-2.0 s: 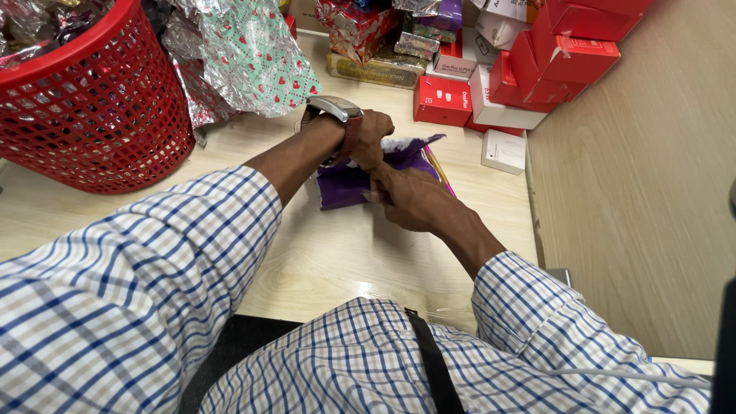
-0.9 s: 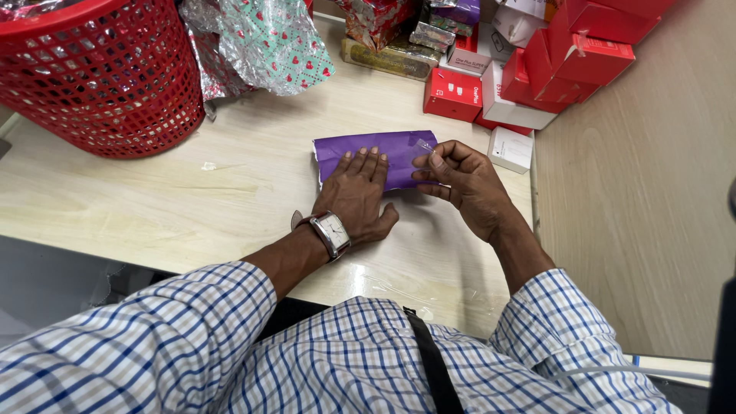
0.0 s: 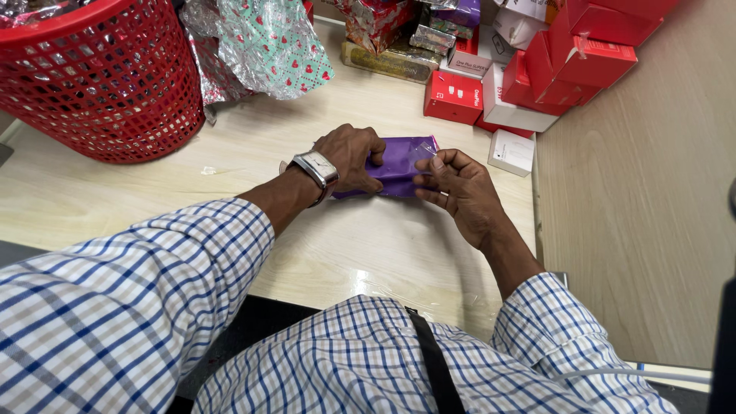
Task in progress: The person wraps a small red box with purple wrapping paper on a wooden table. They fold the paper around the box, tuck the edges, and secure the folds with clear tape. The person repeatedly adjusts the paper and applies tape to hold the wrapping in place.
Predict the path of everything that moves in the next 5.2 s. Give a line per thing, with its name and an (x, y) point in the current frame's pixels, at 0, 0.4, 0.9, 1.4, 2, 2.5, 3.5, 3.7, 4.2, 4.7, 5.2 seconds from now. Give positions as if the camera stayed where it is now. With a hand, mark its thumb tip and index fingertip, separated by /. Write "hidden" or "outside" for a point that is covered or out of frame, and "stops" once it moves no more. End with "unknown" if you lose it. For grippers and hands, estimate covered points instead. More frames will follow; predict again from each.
small red box in purple wrapping paper: (394, 164) (394, 154) (373, 151) (361, 193) (355, 198) (357, 182) (374, 177) stops
piece of clear tape: (424, 152) (421, 148) (392, 152) (444, 108) (442, 115) (479, 112) (400, 145) (390, 150) (383, 158) stops
torn purple and white paper scrap: hidden hidden hidden hidden hidden (458, 122) (415, 181) (402, 185) (402, 185) (402, 185) hidden
left hand: (378, 188)/(373, 162) (385, 180)/(375, 157) (375, 160)/(356, 143) (357, 176)/(356, 183) (347, 179)/(338, 182) (353, 163)/(347, 172) (377, 166)/(368, 157) (378, 167)/(368, 158) (381, 166)/(371, 152) (381, 166)/(371, 152) (379, 168)/(372, 142)
right hand: (432, 160)/(429, 166) (433, 155)/(428, 162) (403, 150)/(403, 158) (411, 148)/(457, 102) (420, 152)/(448, 127) (453, 129)/(486, 112) (416, 137)/(426, 154) (405, 144)/(414, 162) (395, 156)/(395, 165) (390, 158)/(394, 169) (390, 162)/(396, 173)

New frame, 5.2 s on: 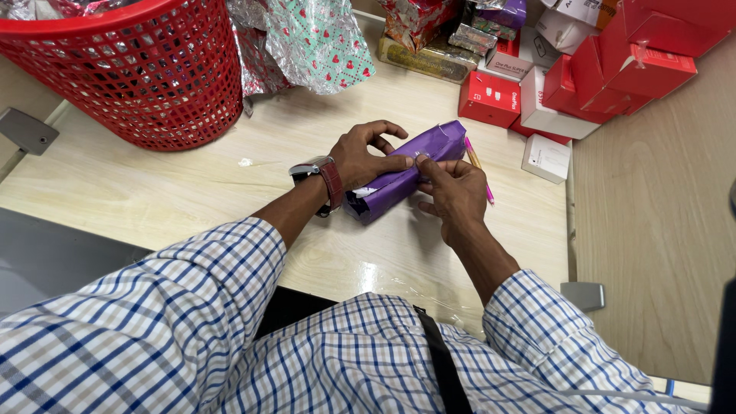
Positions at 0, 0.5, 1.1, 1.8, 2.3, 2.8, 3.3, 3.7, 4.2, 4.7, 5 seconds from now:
small red box in purple wrapping paper: (401, 177) (410, 177) (433, 154) (427, 150) (427, 147) (422, 144) (420, 136) (419, 130) (424, 104) (437, 100) (445, 98)
torn purple and white paper scrap: hidden hidden (444, 187) (539, 201) (548, 232) stops
left hand: (410, 165)/(404, 139) (413, 173)/(413, 163) (420, 177)/(421, 151) (417, 178)/(407, 129) (417, 182)/(406, 115) (405, 162)/(380, 106) (409, 135)/(391, 96) (412, 129)/(398, 80) (440, 126)/(410, 64) (443, 112)/(422, 66) (440, 97)/(425, 62)
right hand: (422, 160)/(426, 171) (429, 170)/(426, 183) (428, 191)/(448, 192) (532, 209)/(538, 199) (462, 175)/(465, 172) (416, 167)/(457, 113) (431, 156)/(469, 104) (415, 167)/(463, 107) (405, 170)/(444, 104) (407, 166)/(437, 110) (440, 158)/(443, 119)

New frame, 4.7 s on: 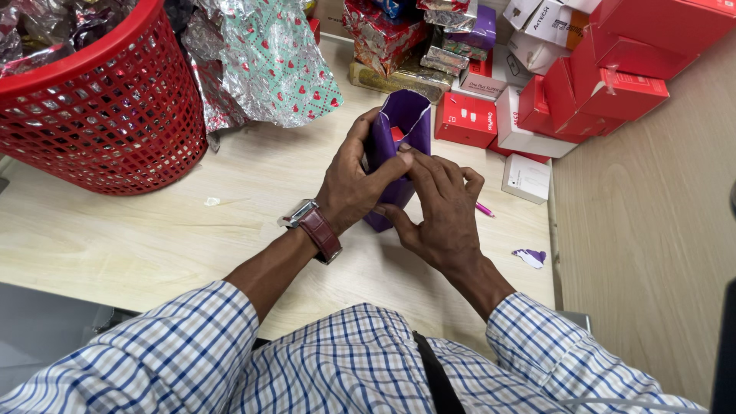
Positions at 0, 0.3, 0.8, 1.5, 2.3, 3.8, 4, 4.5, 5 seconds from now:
small red box in purple wrapping paper: (403, 144) (410, 142) (418, 137) (405, 154) (399, 174) (392, 176) (404, 171) (420, 157) (411, 160)
left hand: (408, 158)/(385, 108) (405, 143)/(387, 104) (407, 145)/(392, 107) (389, 143)/(364, 122) (388, 147)/(398, 137) (390, 137)/(399, 124) (401, 142)/(397, 124) (412, 142)/(402, 121) (408, 116)/(400, 138)
right hand: (376, 213)/(403, 154) (410, 202)/(409, 165) (423, 142)/(418, 121) (418, 149)/(404, 132) (416, 166)/(414, 134) (411, 175)/(430, 112) (428, 154)/(439, 108) (423, 157)/(426, 137) (421, 152)/(453, 115)

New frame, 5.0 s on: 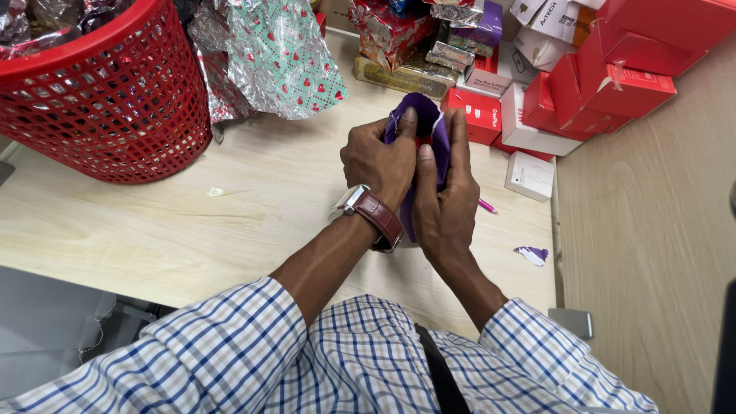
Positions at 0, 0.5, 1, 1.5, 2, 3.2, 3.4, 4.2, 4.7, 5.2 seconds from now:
small red box in purple wrapping paper: (419, 155) (425, 141) (439, 130) (421, 167) (422, 161) (408, 152) (406, 157) (408, 167) (408, 177) (409, 182)
left hand: (416, 112)/(408, 134) (411, 106)/(408, 85) (423, 124)/(410, 69) (426, 119)/(441, 95) (432, 114)/(440, 87) (412, 140)/(430, 132) (407, 149)/(419, 111) (417, 139)/(419, 146) (420, 151)/(426, 147) (420, 156)/(425, 152)
right hand: (429, 147)/(462, 111) (423, 156)/(448, 108) (449, 150)/(464, 109) (437, 157)/(446, 118) (423, 171)/(436, 138) (440, 153)/(471, 116) (423, 150)/(429, 127) (429, 148)/(426, 132) (436, 151)/(435, 142) (423, 146)/(433, 146)

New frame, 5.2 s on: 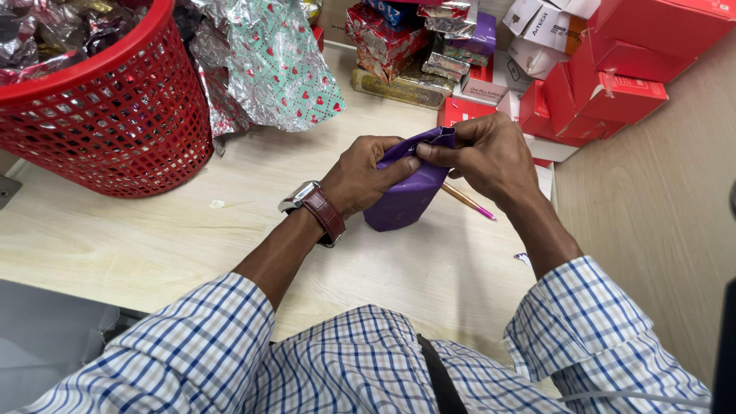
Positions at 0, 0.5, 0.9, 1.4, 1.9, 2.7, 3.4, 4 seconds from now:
small red box in purple wrapping paper: (409, 187) (411, 185) (413, 179) (416, 183) (410, 182) (405, 181) (398, 187) (394, 186)
left hand: (419, 162)/(425, 157) (419, 158)/(423, 155) (414, 138)/(413, 156) (430, 140)/(421, 135) (415, 150)/(417, 138) (414, 149)/(415, 127) (405, 149)/(419, 127) (396, 136)/(420, 132)
right hand: (423, 152)/(433, 151) (427, 137)/(438, 126) (427, 158)/(436, 150) (433, 161)/(439, 167) (428, 163)/(433, 163) (419, 175)/(434, 139) (409, 185)/(417, 160) (409, 189)/(412, 165)

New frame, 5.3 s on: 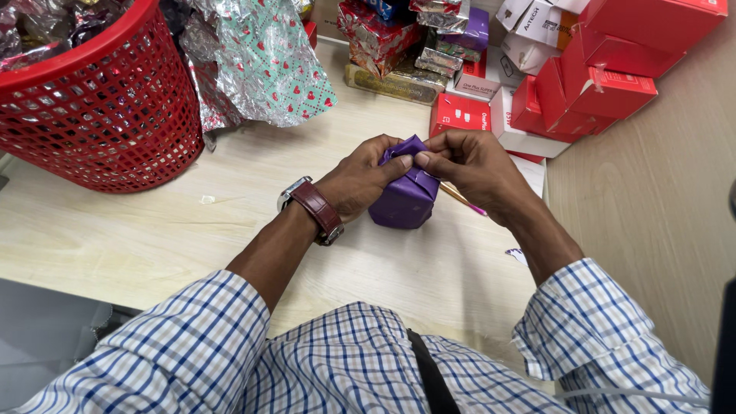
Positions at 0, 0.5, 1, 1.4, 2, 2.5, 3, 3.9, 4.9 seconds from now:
small red box in purple wrapping paper: (407, 190) (409, 190) (407, 190) (409, 189) (413, 187) (409, 187) (412, 194) (411, 194) (382, 151)
pink and gold pen: (458, 197) (458, 197) (458, 197) (458, 197) (458, 197) (458, 197) (458, 197) hidden (478, 192)
left hand: (410, 158)/(414, 151) (409, 153)/(407, 157) (412, 152)/(413, 161) (410, 147)/(409, 161) (407, 150)/(403, 159) (403, 157)/(409, 142) (416, 188)/(415, 149) (410, 187)/(413, 153) (299, 148)/(295, 146)
right hand: (421, 160)/(418, 159) (427, 148)/(415, 148) (414, 146)/(422, 154) (418, 146)/(413, 149) (423, 167)/(421, 152) (422, 162)/(421, 150) (428, 159)/(417, 148) (422, 176)/(418, 155) (481, 209)/(487, 207)

